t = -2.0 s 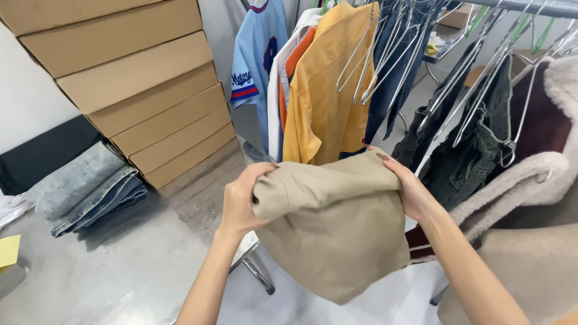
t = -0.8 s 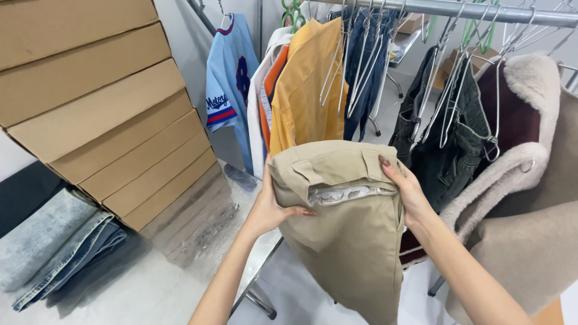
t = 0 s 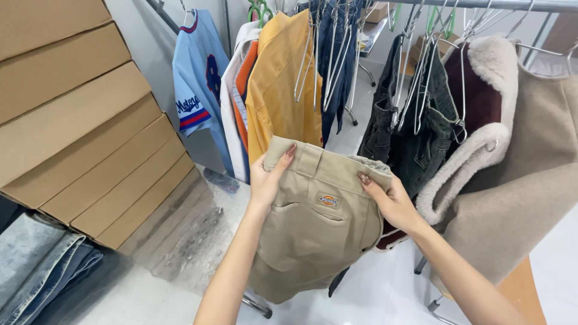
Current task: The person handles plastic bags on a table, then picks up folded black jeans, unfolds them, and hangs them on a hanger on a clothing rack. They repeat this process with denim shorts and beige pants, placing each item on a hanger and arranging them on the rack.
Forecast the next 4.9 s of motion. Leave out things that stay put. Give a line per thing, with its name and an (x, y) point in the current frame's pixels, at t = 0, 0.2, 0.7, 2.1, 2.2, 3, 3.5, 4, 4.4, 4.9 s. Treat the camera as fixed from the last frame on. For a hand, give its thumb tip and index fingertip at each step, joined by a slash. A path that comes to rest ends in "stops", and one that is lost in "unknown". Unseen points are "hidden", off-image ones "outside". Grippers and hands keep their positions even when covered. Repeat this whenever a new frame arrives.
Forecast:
beige pants: (316, 221) (338, 225) (371, 227) (407, 233) (410, 234) (405, 237) (373, 226) (325, 209) (314, 194) (301, 187)
left hand: (295, 150)/(290, 155) (311, 160)/(287, 143) (390, 200)/(355, 168) (282, 213)/(293, 195) (275, 215)/(291, 196) (290, 193)/(285, 179) (257, 146)/(267, 135) (249, 114)/(265, 108) (292, 109)/(304, 108) (290, 130)/(301, 128)
right hand: (361, 177)/(352, 170) (371, 165)/(367, 165) (389, 159)/(376, 163) (561, 143)/(539, 144) (566, 145)/(545, 145) (569, 158)/(550, 154) (531, 190)/(513, 196) (442, 226)/(450, 235) (406, 140)/(394, 129) (346, 92)/(370, 72)

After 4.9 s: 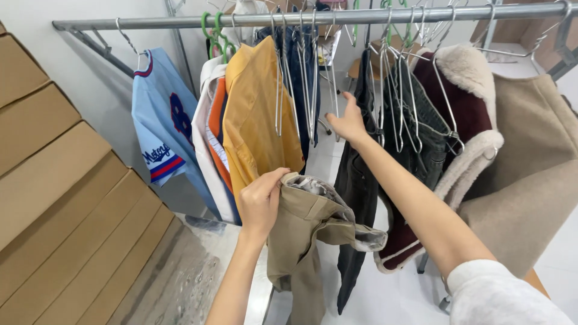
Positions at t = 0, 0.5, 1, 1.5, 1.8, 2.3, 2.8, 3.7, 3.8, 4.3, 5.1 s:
beige pants: (303, 237) (305, 237) (305, 233) (304, 235) (306, 234) (310, 234) (300, 237) (296, 236) (297, 237) (303, 242) (313, 244)
silver wire hanger: (335, 97) (346, 95) (346, 95) (346, 95) (346, 95) (346, 95) (346, 95) (345, 85) (346, 85) (346, 90) (354, 89)
left hand: (279, 175)/(290, 172) (281, 169)/(291, 165) (277, 171)/(288, 167) (274, 171)/(286, 168) (279, 166)/(290, 162) (279, 166)/(292, 163) (265, 172)/(277, 169) (274, 167)/(286, 164) (275, 167)/(286, 164) (279, 165)/(292, 164) (288, 170)/(302, 168)
right hand: (324, 118)/(345, 94) (291, 121)/(303, 94) (299, 123)/(309, 110) (306, 126)/(307, 107) (307, 129)/(304, 119) (304, 126)/(295, 105) (299, 120)/(298, 107) (322, 107)/(323, 82) (318, 99)/(332, 81) (342, 82)/(331, 92) (325, 109)/(319, 111)

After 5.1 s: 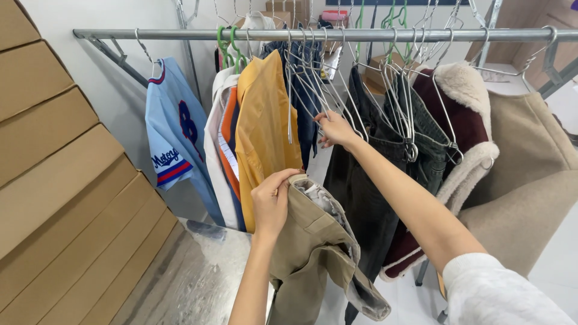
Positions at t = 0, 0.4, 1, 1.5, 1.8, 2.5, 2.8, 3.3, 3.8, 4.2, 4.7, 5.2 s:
beige pants: (309, 246) (310, 242) (311, 241) (310, 238) (319, 238) (327, 236) (328, 244) (333, 262) (344, 268) (339, 261) (347, 280) (351, 286)
silver wire hanger: (350, 101) (350, 104) (360, 101) (371, 101) (418, 108) (440, 194) (442, 196) (457, 225) (507, 179) (455, 214) (454, 220) (457, 227)
left hand: (286, 174)/(299, 173) (287, 175)/(298, 173) (287, 172)/(300, 170) (290, 163)/(303, 163) (299, 155)/(315, 150) (295, 148)/(313, 142) (302, 154)/(320, 153) (322, 163)/(339, 160) (326, 183)/(337, 187) (317, 179)/(333, 179) (325, 185)/(337, 189) (329, 191)/(341, 193)
right hand: (323, 119)/(316, 121) (315, 124)/(311, 119) (364, 112)/(358, 117) (396, 95)/(373, 111) (486, 140)/(451, 148) (559, 226)/(517, 232) (570, 233)/(514, 229) (484, 217)/(474, 222) (549, 185)/(548, 217) (494, 206)/(513, 235) (498, 213)/(517, 242) (502, 219)/(528, 246)

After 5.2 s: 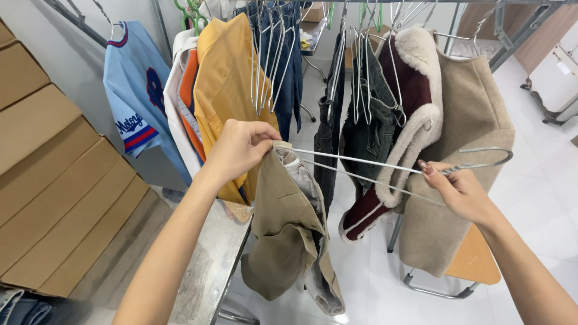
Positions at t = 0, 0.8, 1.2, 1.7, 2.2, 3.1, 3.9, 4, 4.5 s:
beige pants: (287, 226) (293, 229) (298, 223) (301, 228) (297, 230) (296, 220) (263, 182) (263, 183) (283, 188)
silver wire hanger: (390, 176) (382, 189) (387, 186) (399, 183) (387, 183) (385, 174) (325, 95) (317, 90) (345, 99)
left hand: (270, 141)/(281, 144) (281, 142)/(287, 133) (279, 146)/(287, 127) (302, 160)/(304, 155) (304, 163)/(305, 158) (288, 125)/(300, 137) (154, 66)/(178, 83) (141, 65)/(168, 80) (166, 69)/(194, 78)
right hand: (426, 167)/(446, 190) (417, 175)/(429, 202) (421, 170)/(432, 194) (432, 164)/(452, 187) (418, 166)/(435, 191) (413, 150)/(427, 178) (364, 204)/(354, 199) (376, 190)/(373, 198) (390, 160)/(384, 164)

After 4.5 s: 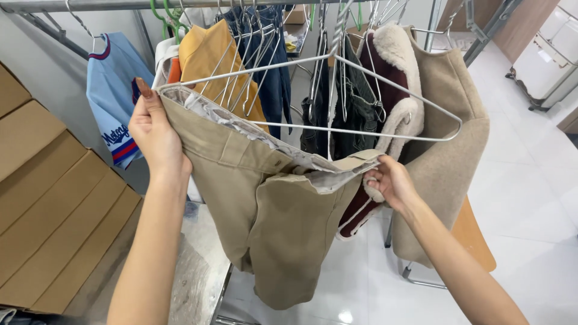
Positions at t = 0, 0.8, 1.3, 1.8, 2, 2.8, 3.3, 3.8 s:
beige pants: (271, 190) (245, 185) (250, 197) (256, 199) (268, 197) (273, 202) (275, 208) (239, 224)
silver wire hanger: (323, 97) (340, 79) (284, 71) (246, 104) (247, 110) (246, 129) (243, 136) (258, 88)
left hand: (143, 79)/(172, 86) (160, 77)/(187, 83) (110, 114)/(136, 116) (93, 149)/(113, 152) (97, 149)/(119, 151) (108, 157)/(126, 159) (107, 159)/(125, 160) (128, 149)/(139, 142)
right hand: (376, 155)/(371, 160) (299, 174)/(335, 162) (328, 153)/(323, 153) (357, 142)/(342, 146) (377, 141)/(369, 139) (372, 133)/(368, 126) (369, 146)/(369, 136) (332, 193)/(305, 173)

